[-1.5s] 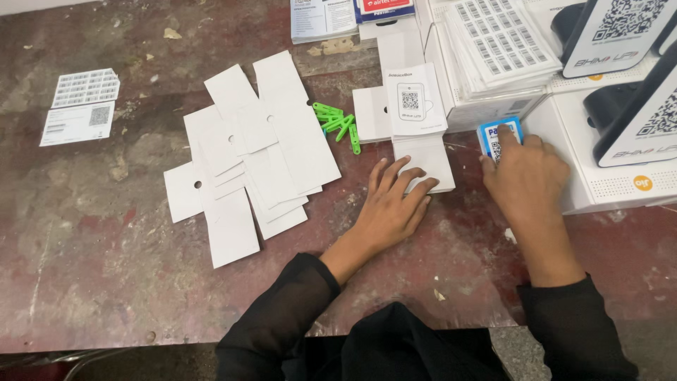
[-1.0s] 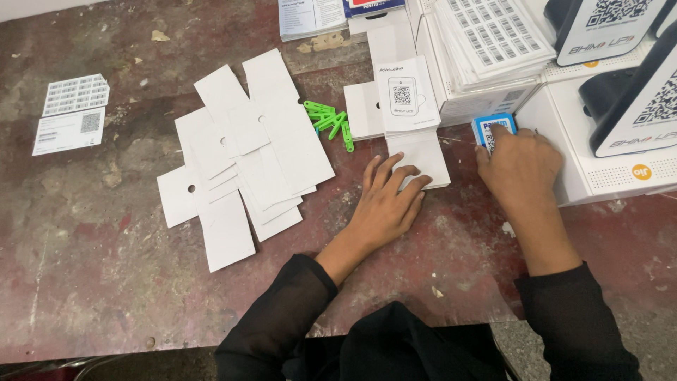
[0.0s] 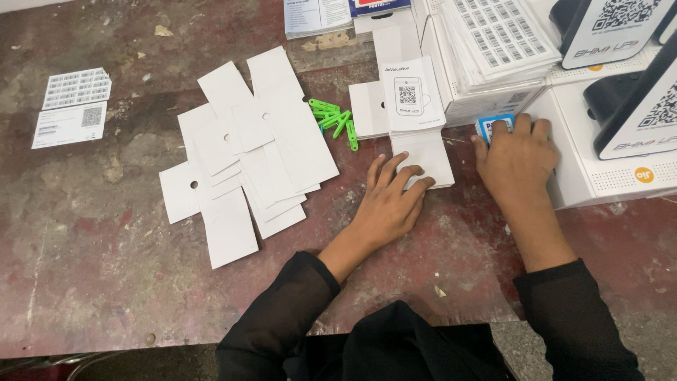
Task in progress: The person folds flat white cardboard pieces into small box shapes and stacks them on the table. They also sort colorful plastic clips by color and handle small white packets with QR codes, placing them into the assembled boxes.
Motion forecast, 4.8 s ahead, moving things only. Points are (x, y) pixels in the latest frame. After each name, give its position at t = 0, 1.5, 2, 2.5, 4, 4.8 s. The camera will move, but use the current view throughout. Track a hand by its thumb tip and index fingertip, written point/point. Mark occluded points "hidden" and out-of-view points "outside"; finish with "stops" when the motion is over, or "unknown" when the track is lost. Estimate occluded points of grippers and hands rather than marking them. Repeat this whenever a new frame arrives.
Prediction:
bunch of flat white cardboard blanks: (286, 119) (280, 128) (292, 133) (300, 140) (279, 136) (288, 150)
left hand: (421, 196)/(431, 182) (276, 167)/(267, 148) (282, 170)/(267, 161) (270, 159)/(245, 147) (251, 149)/(263, 147) (262, 156)/(259, 145)
right hand: (475, 142)/(499, 133) (326, 194)/(321, 173) (328, 187)/(339, 148) (333, 185)/(330, 156) (335, 193)/(326, 163) (336, 190)/(332, 146)

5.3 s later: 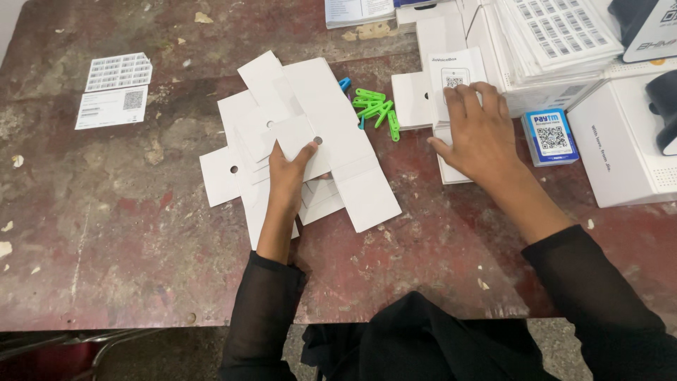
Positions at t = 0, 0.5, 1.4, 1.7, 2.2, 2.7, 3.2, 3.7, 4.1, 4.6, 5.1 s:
stack of white QR code booklets: (459, 78) (457, 74) (473, 52) (541, 91) (575, 159) (548, 196) (543, 212) (534, 201) (548, 212) stops
bunch of flat white cardboard blanks: (336, 140) (339, 142) (400, 113) (418, 101) (443, 95) (451, 92) (454, 92) (453, 94) (455, 88) stops
left hand: (313, 144)/(304, 131) (317, 145)/(310, 131) (374, 106)/(350, 88) (397, 94)/(354, 65) (419, 93)/(382, 60) (411, 140)/(423, 55) (420, 129)/(448, 54) (419, 129)/(450, 52) (420, 131)/(451, 58) (417, 129)/(446, 55) (436, 80)/(432, 21)
right hand: (433, 142)/(449, 89) (430, 125)/(446, 97) (474, 53)/outside (560, 94)/(603, 12) (585, 175)/(611, 120) (537, 247)/(498, 231) (562, 259)/(529, 243) (505, 242)/(499, 196) (458, 193)/(432, 159) (458, 186)/(438, 156) (468, 180)/(435, 157)

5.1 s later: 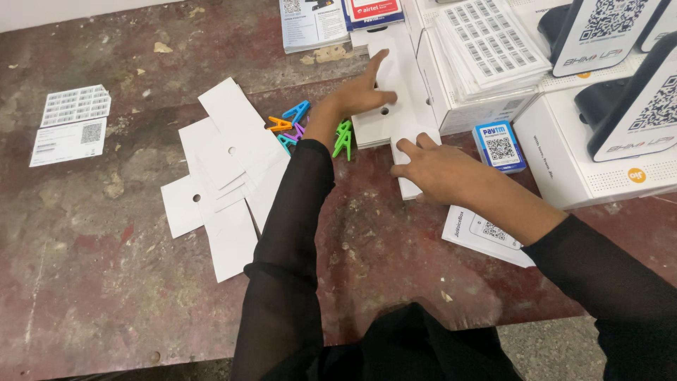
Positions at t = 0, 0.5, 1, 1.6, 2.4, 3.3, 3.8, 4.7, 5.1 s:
bunch of flat white cardboard blanks: (408, 108) (413, 108) (421, 112) (427, 116) (403, 113) stops
bunch of flat white cardboard blanks: (251, 144) (251, 144) (251, 144) (251, 144) (251, 144) (251, 144) (254, 147) (282, 142) (290, 137)
left hand: (394, 100)/(386, 45) (397, 69)/(382, 42) (414, 95)/(404, 72) (418, 97)/(413, 86) (352, 193)/(358, 180) (241, 178)/(237, 165) (240, 188)/(240, 180) (264, 186)/(264, 173) (278, 168)/(265, 156)
right hand: (428, 196)/(396, 175) (426, 195)/(394, 171) (426, 201)/(398, 160) (424, 197)/(403, 156) (387, 178)/(405, 167) (326, 197)/(322, 186) (322, 211)/(304, 185) (323, 188)/(326, 184) (327, 180)/(327, 145)

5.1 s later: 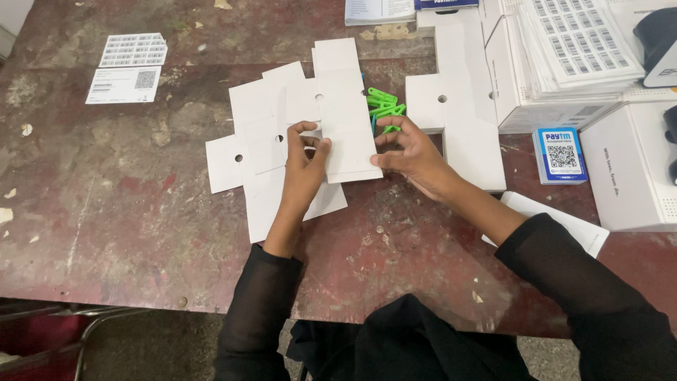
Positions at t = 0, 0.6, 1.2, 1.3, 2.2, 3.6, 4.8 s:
bunch of flat white cardboard blanks: (341, 111) (343, 126) (347, 125) (346, 125) (346, 122) (349, 110) (444, 75)
left hand: (326, 141)/(315, 128) (302, 130)/(320, 129) (314, 137)/(313, 128) (314, 137)/(316, 129) (316, 143)/(328, 130) (293, 130)/(311, 120) (390, 100)/(377, 72)
right hand: (375, 160)/(378, 124) (366, 191)/(374, 120) (367, 167)/(358, 146) (366, 166)/(359, 147) (370, 158)/(365, 157) (381, 145)/(377, 138) (459, 185)/(463, 135)

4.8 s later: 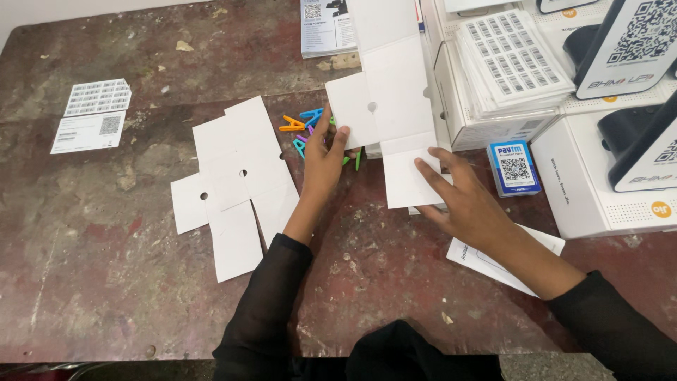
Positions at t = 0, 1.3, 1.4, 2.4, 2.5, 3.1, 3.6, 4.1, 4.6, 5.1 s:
bunch of flat white cardboard blanks: (396, 104) (419, 120) (418, 121) stops
left hand: (347, 131)/(332, 105) (374, 142)/(360, 117) (373, 142)/(359, 115) (391, 156)/(393, 132) (391, 155)/(393, 131) (404, 134)/(384, 97) (369, 126)/(360, 113) (360, 162)/(356, 128) (332, 171)/(330, 145) (239, 183)/(237, 169)
right hand: (419, 209)/(416, 161) (416, 219)/(410, 183) (416, 218)/(410, 183) (417, 220)/(412, 185) (416, 220)/(412, 185) (417, 221)/(412, 186) (416, 220)/(411, 184) (416, 219)/(412, 185) (416, 222)/(411, 185) (354, 226)/(354, 185)

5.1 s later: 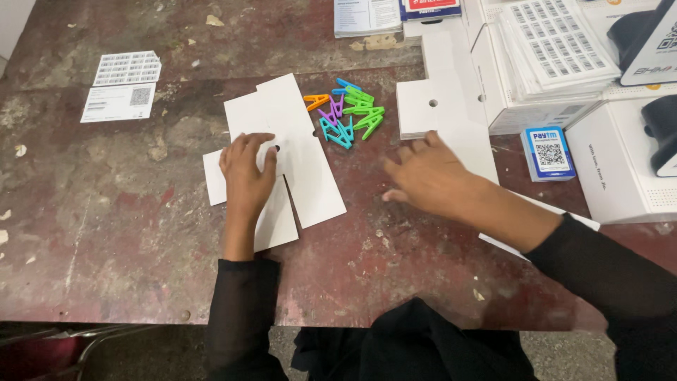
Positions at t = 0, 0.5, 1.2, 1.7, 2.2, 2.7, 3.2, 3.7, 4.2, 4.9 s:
flat white cardboard blank: (296, 148) (296, 138) (288, 160) (292, 176) (309, 149) (328, 123) (307, 131) (311, 132) (301, 135) (300, 134)
flat white cardboard blank: (264, 201) (265, 190) (257, 197) (257, 230) (244, 178) (257, 130) (300, 138) (309, 133) (300, 135) (299, 135)
left hand: (274, 153)/(272, 139) (261, 157)/(241, 139) (241, 152)/(221, 139) (267, 174)/(233, 127) (211, 143)/(206, 125) (215, 149)/(196, 123) (249, 150)/(245, 117) (273, 151)/(270, 124) (268, 143)/(274, 134) (270, 148)/(274, 137)
right hand: (387, 200)/(388, 160) (304, 188)/(302, 160) (310, 187)/(304, 172) (317, 176)/(310, 166) (336, 153)/(330, 132) (352, 134)/(351, 111) (331, 148)/(336, 112) (328, 152)/(343, 109) (324, 157)/(334, 116) (327, 151)/(328, 130)

